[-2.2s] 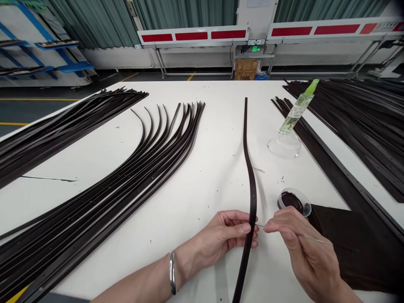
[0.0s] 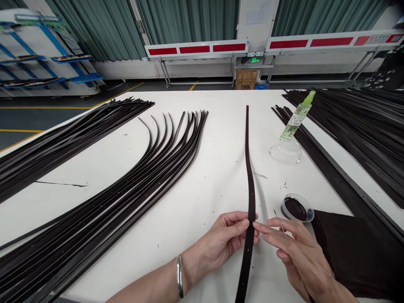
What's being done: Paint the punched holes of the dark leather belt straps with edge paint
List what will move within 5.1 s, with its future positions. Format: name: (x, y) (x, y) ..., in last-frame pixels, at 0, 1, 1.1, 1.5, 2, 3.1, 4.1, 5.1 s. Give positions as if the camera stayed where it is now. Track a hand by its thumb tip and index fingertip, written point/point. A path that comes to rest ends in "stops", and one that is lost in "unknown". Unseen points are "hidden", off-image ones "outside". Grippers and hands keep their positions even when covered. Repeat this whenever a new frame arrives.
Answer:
dark leather belt strap: (251, 199) (251, 206) (251, 204) (257, 198) (257, 190) (259, 197) (259, 197) (251, 194)
thin metal paint applicator needle: (286, 237) outside outside (306, 254) (323, 201) (324, 222) (310, 247) (292, 290)
left hand: (250, 223)/(254, 218) (252, 219)/(257, 215) (251, 219)/(256, 215) (255, 229)/(260, 224) (258, 228)/(262, 222) (262, 241)/(264, 227) (262, 241)/(263, 226) (255, 229)/(258, 215)

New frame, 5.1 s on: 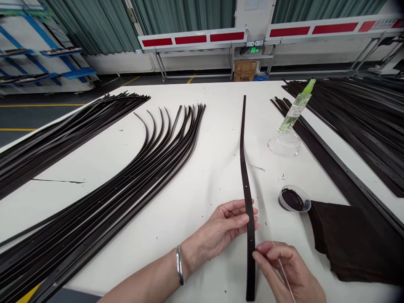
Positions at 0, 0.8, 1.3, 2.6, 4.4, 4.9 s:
dark leather belt strap: (247, 187) (253, 178) (254, 178) (253, 181) hidden (203, 185)
thin metal paint applicator needle: (286, 278) (312, 190) (327, 193) (300, 237) hidden (208, 140)
left hand: (251, 221)/(254, 207) (253, 221)/(256, 217) (254, 220)/(256, 217) (255, 226)/(259, 219) unknown
right hand: (260, 258)/(269, 262) (300, 191)/(296, 201) (315, 192)/(304, 200) (278, 232)/(264, 232) unknown

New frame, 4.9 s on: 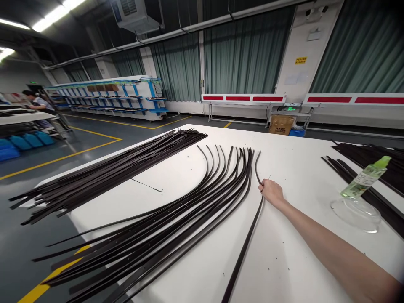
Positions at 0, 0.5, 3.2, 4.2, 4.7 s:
dark leather belt strap: (253, 226) (231, 231) (250, 224) stops
dark leather belt strap: hidden hidden outside (340, 294) (362, 273)
thin metal paint applicator needle: (266, 181) (262, 184) outside outside outside
right hand: (259, 189)/(262, 186) (254, 190)/(258, 189) outside (348, 300)/outside outside

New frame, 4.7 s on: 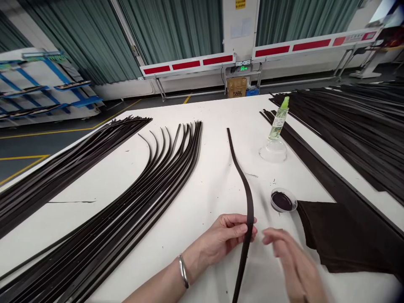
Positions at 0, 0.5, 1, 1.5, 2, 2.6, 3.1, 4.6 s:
dark leather belt strap: (250, 207) (249, 193) (249, 193) (248, 193) (247, 198) (249, 198) (249, 198) (250, 193)
thin metal paint applicator needle: (285, 213) (305, 187) (297, 189) (303, 189) (285, 213) (284, 217) (282, 222) (310, 187)
left hand: (249, 228)/(254, 222) (248, 216)/(252, 215) (248, 216)/(253, 214) (249, 216)/(253, 212) (248, 219)/(252, 213) stops
right hand: (280, 244)/(265, 236) (295, 187)/(289, 196) (289, 192)/(287, 201) (302, 187)/(291, 196) (281, 215)/(269, 216) (272, 220)/(260, 219) (268, 223)/(255, 217) (300, 186)/(292, 195)

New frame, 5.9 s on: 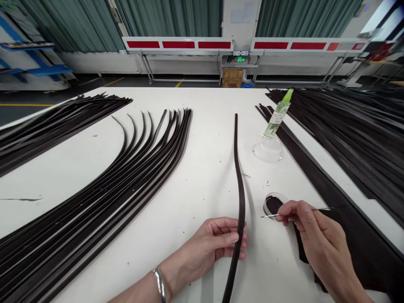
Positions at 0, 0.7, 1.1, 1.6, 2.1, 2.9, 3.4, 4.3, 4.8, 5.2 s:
thin metal paint applicator needle: (299, 212) (289, 241) (285, 246) (284, 245) (272, 240) (308, 197) (297, 201) (291, 247) (288, 248) (285, 250)
right hand: (301, 211)/(283, 219) (271, 239)/(257, 238) (266, 240)/(255, 240) (265, 242)/(252, 238) (248, 223)/(251, 224) (298, 197)/(290, 206) (288, 201)/(286, 210) (275, 243)/(260, 243) (269, 243)/(256, 246) (265, 244)/(252, 242)

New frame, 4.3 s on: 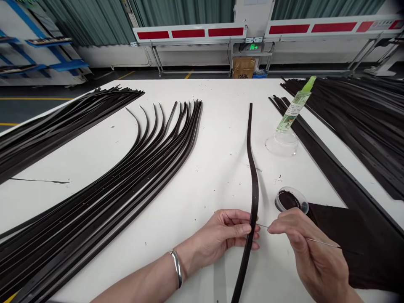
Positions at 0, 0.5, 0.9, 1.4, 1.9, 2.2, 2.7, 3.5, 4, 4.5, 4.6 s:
dark leather belt strap: (255, 197) (256, 197) (255, 197) (254, 196) (259, 199) (256, 195) (256, 188) (254, 190) (254, 193) stops
thin metal paint applicator needle: (308, 239) (304, 240) (300, 241) (299, 225) (299, 211) (345, 200) (315, 196) (329, 203) (305, 236) (302, 238) (302, 238)
left hand: (253, 228)/(255, 222) (253, 229)/(255, 221) (253, 228)/(255, 221) (252, 226)/(256, 219) (253, 238)/(260, 233) (252, 232)/(252, 225) (254, 226)/(254, 222) (252, 226)/(251, 221) stops
right hand: (289, 235)/(275, 233) (282, 234)/(270, 236) (279, 235)/(266, 232) (290, 227)/(277, 222) (268, 193)/(270, 193) (315, 194)/(303, 186) (302, 195)/(299, 205) (323, 202)/(303, 210) (286, 233)/(272, 234) (280, 232)/(268, 233) (279, 231)/(268, 231)

